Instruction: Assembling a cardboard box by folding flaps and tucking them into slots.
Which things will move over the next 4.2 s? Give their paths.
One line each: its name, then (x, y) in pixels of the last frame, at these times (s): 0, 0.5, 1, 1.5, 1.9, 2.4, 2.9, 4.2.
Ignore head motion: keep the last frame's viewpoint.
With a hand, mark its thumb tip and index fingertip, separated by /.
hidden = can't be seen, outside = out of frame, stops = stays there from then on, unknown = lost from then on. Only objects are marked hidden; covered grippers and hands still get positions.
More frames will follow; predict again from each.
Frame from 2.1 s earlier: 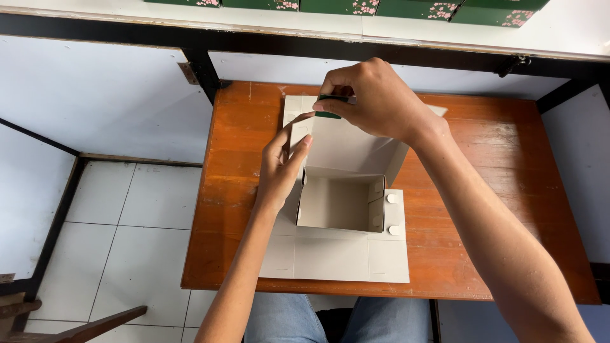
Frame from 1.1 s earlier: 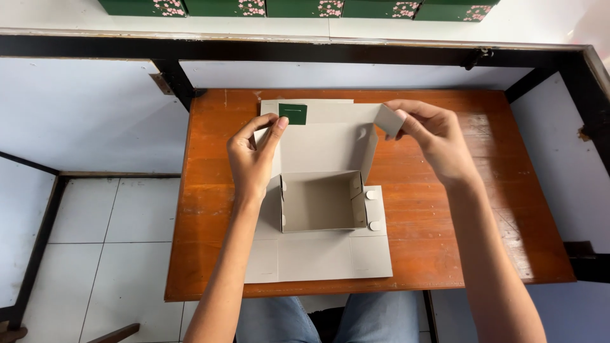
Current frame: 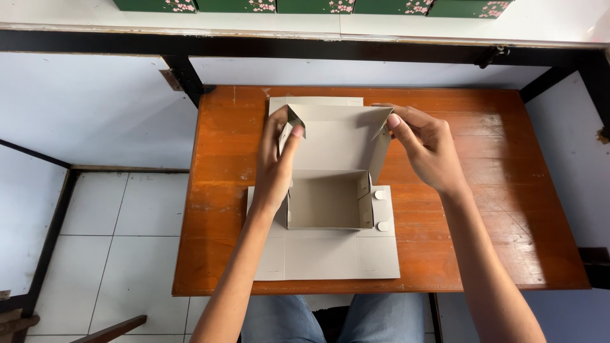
left hand: (299, 126)/(298, 112) (298, 146)/(308, 135) (291, 139)/(306, 115) (291, 147)/(321, 133) (381, 164)/(379, 134) (375, 149)/(376, 128) (384, 147)/(379, 127) (366, 135)/(379, 130)
right hand: (390, 118)/(377, 111) (391, 142)/(382, 117) (390, 143)/(379, 125) (390, 145)/(381, 125) (390, 148)/(381, 125) (395, 144)/(386, 147) (389, 142)/(381, 145) (378, 154)/(383, 150)

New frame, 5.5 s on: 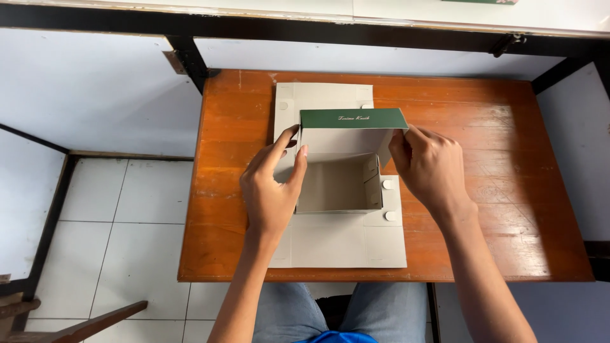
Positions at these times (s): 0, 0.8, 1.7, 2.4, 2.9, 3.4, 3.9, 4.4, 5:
green printed cardboard box with hinged lid: (345, 160) (338, 161) (335, 163) (334, 163) (332, 157) (330, 159) (336, 161) (340, 158) (345, 154)
left hand: (305, 149)/(294, 126) (290, 150)/(290, 133) (297, 146)/(296, 138) (303, 148)/(299, 151) (303, 148)/(298, 148) (295, 150)/(295, 145) (304, 156)/(295, 138) (300, 147)/(298, 134) (303, 141)/(301, 145)
right hand: (400, 133)/(410, 159) (385, 180)/(402, 205) (309, 149)/(308, 140) (316, 172)/(315, 147) (311, 186)/(320, 147) (301, 191)/(315, 152) (316, 175)/(313, 144) (316, 143)/(315, 142) (316, 133)/(313, 145)

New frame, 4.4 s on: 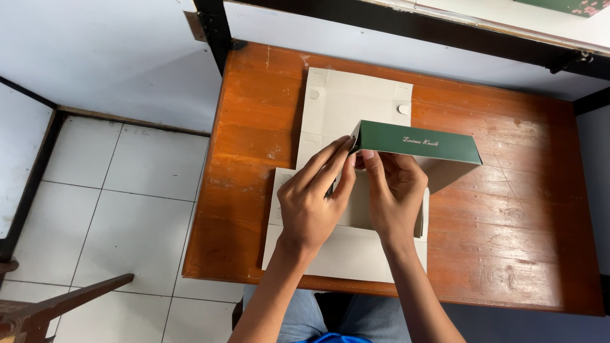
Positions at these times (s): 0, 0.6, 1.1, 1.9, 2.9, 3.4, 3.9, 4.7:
green printed cardboard box with hinged lid: (396, 175) (400, 170) (403, 171) (397, 187) (396, 193) (397, 191) (391, 182) (386, 176)
left hand: (351, 156)/(355, 143) (354, 149)/(352, 155) (357, 149)/(356, 160) (346, 157)/(338, 176) (344, 172)/(341, 147) (358, 170)/(362, 126) (347, 171)/(334, 131) (338, 178)/(325, 142)
right hand: (366, 152)/(362, 150) (365, 140)/(359, 152) (373, 167)/(355, 152) (470, 164)/(472, 189) (453, 177)/(462, 143) (452, 175)/(456, 144) (454, 168)/(459, 137) (441, 140)/(451, 111)

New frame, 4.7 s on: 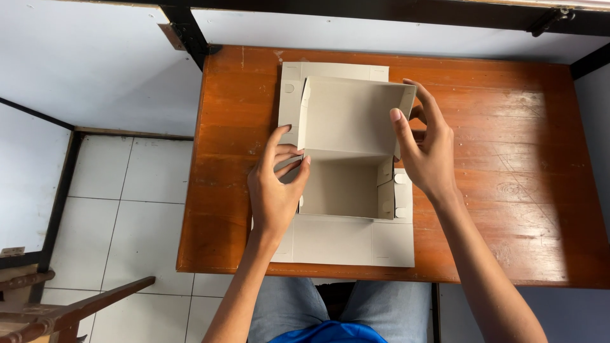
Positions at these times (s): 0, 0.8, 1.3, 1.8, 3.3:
green printed cardboard box with hinged lid: (350, 154) (358, 173) (355, 190) (352, 187) (309, 55)
left hand: (305, 161)/(287, 127) (297, 164)/(299, 140) (288, 204)/(313, 165) (320, 214)/(316, 162) (248, 87)/(219, 79)
right hand: (398, 113)/(408, 83) (408, 177)/(427, 131) (412, 213)/(393, 185) (391, 210)/(385, 183) (379, 36)/outside

